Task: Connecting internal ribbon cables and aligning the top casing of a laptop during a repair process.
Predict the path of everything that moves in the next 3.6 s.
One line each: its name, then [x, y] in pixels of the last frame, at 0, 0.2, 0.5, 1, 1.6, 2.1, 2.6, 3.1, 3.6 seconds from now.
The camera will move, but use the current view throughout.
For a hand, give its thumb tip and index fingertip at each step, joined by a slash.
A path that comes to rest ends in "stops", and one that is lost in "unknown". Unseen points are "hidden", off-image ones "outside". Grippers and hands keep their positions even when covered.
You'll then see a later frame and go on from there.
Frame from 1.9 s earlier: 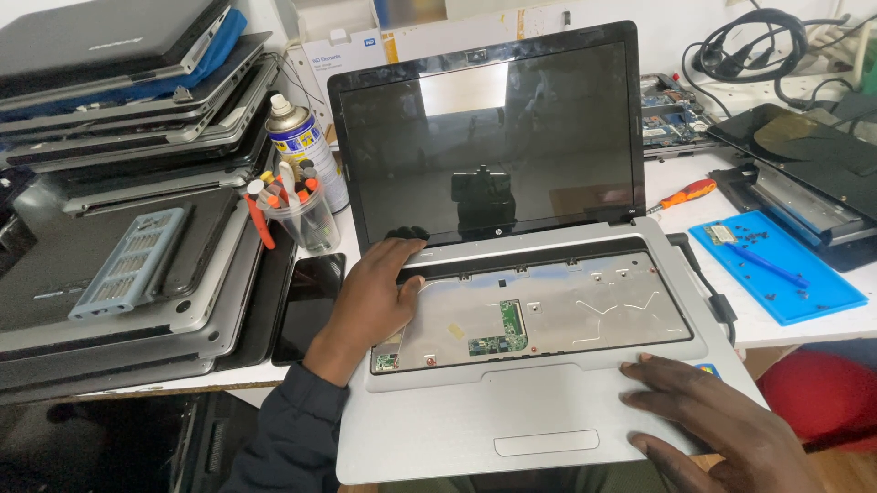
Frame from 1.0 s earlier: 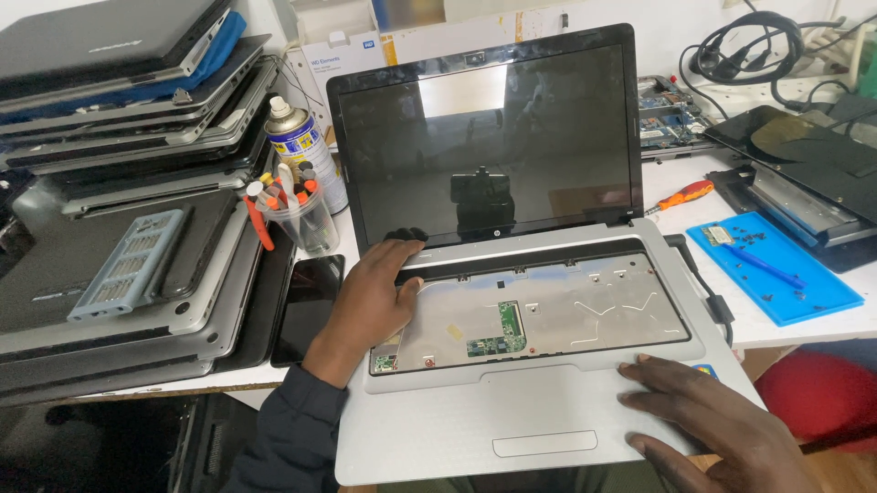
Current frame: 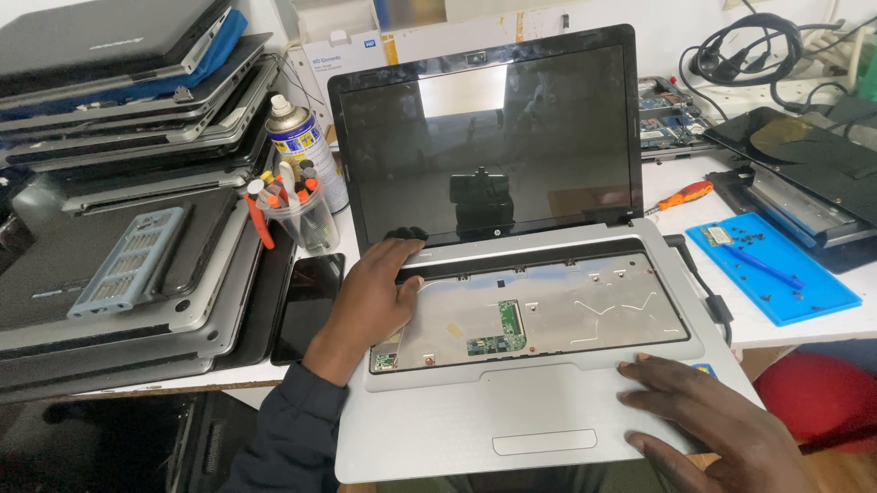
silver HP laptop without keyboard: [519, 278] [521, 277] [517, 280] [517, 291] [512, 286] [508, 289] [508, 287] [495, 292] [493, 281]
black charger cable with plug: [702, 281] [702, 281] [702, 281] [702, 283] [701, 280] [756, 303] [751, 472] hidden hidden
left hand: [417, 279]/[421, 243] [419, 278]/[422, 243] [414, 290]/[416, 254] [396, 391]/[384, 325] [393, 416]/[380, 345] [391, 412]/[382, 348] [376, 409]/[350, 363] [375, 472]/[340, 414] [398, 472]/[348, 411]
right hand: [633, 443]/[618, 400] [637, 442]/[625, 402] [700, 420]/[666, 382] [678, 243]/[659, 220] [677, 246]/[660, 235] [743, 261]/[716, 218] [758, 450]/[770, 456] [708, 428]/[702, 418] [813, 367]/[801, 354]

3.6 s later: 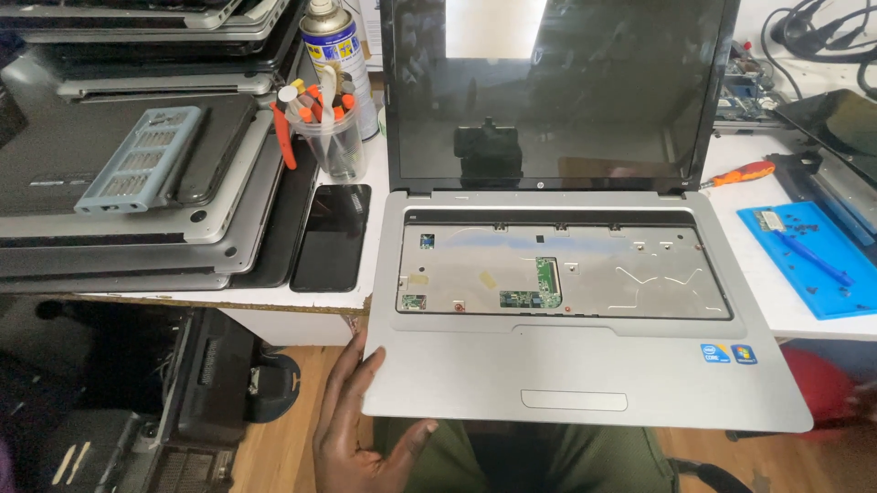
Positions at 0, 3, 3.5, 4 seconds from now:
small ribbon cable with blue tip: hidden [415, 208] [405, 257] [431, 264]
left hand: [432, 415]/[383, 349] [409, 213]/[420, 211] [393, 252]/[406, 255] [439, 285]/[441, 282]

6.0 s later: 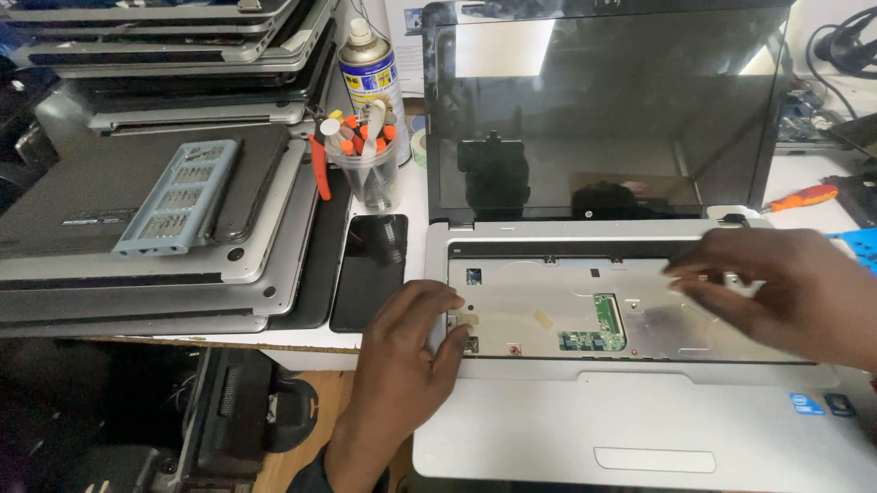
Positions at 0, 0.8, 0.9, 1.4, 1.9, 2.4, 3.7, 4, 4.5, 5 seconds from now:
silver HP laptop without keyboard: [617, 271] [605, 246] stops
small ribbon cable with blue tip: [671, 282] [471, 268] stops
left hand: [460, 326]/[461, 305] [451, 321]/[456, 332] [450, 322]/[457, 333] [456, 323]/[454, 327] [457, 328]/[453, 328] stops
right hand: [686, 290]/[667, 280] [477, 266]/[473, 270] [475, 267]/[471, 270] [473, 275]/[470, 273] [479, 279]/[481, 280] [476, 276]/[480, 277] [476, 274]/[476, 273] [478, 274]/[481, 276] stops

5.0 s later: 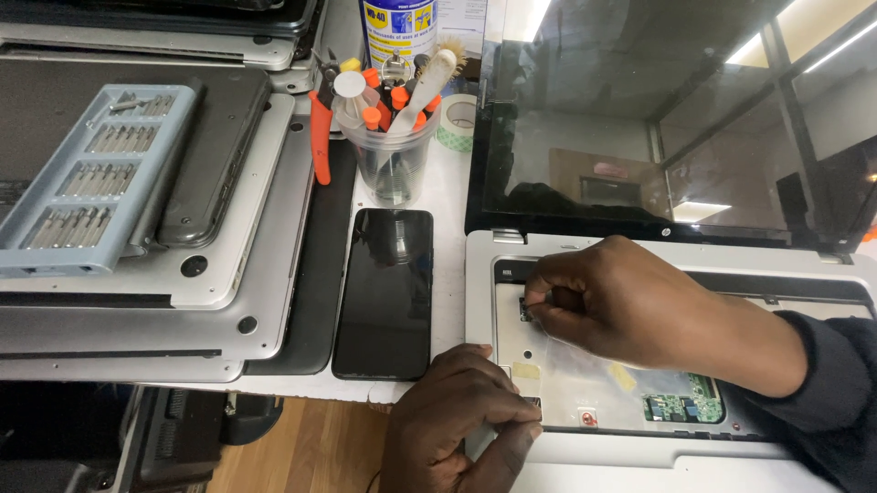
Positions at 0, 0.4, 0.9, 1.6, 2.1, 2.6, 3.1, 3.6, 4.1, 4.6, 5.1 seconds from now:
small ribbon cable with blue tip: [528, 305] [527, 305] [530, 305] [530, 306] [530, 306] [529, 307] [535, 306] [545, 309] [537, 310] [530, 312] [529, 312]
left hand: [537, 417]/[536, 423] [539, 418]/[536, 422] [540, 418]/[537, 421] [539, 419]/[536, 421] [539, 418]/[536, 422] [544, 419]/[535, 420] [543, 413]/[540, 417] [528, 326]/[543, 301] [508, 347]/[529, 328] [496, 348]/[519, 334] [497, 348]/[517, 333]
right hand: [539, 313]/[546, 319] [539, 315]/[550, 318] [540, 316]/[551, 318] [540, 317]/[552, 320] [539, 311]/[546, 318] [541, 313]/[549, 319] [544, 314]/[540, 311] [558, 312]/[553, 318] [549, 319]/[548, 324] [548, 317]/[559, 327] [544, 323]/[549, 325]

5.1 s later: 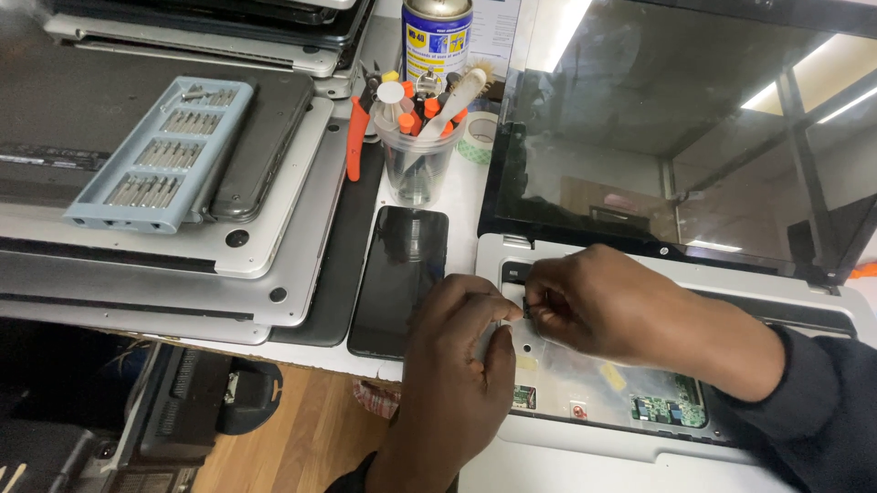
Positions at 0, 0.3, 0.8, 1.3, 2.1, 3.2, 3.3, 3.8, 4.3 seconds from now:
left hand: [497, 330]/[516, 317] [493, 329]/[513, 318] [513, 331]/[525, 301] [520, 337]/[530, 310] [507, 335]/[523, 292] [511, 336]/[525, 294] stops
right hand: [541, 319]/[545, 322] [541, 316]/[554, 323] [538, 315]/[545, 316] [535, 316]/[546, 315] [530, 317]/[548, 315] [542, 315]/[547, 319] [538, 314]/[539, 317] [537, 311]/[532, 312] [542, 306]/[526, 305]

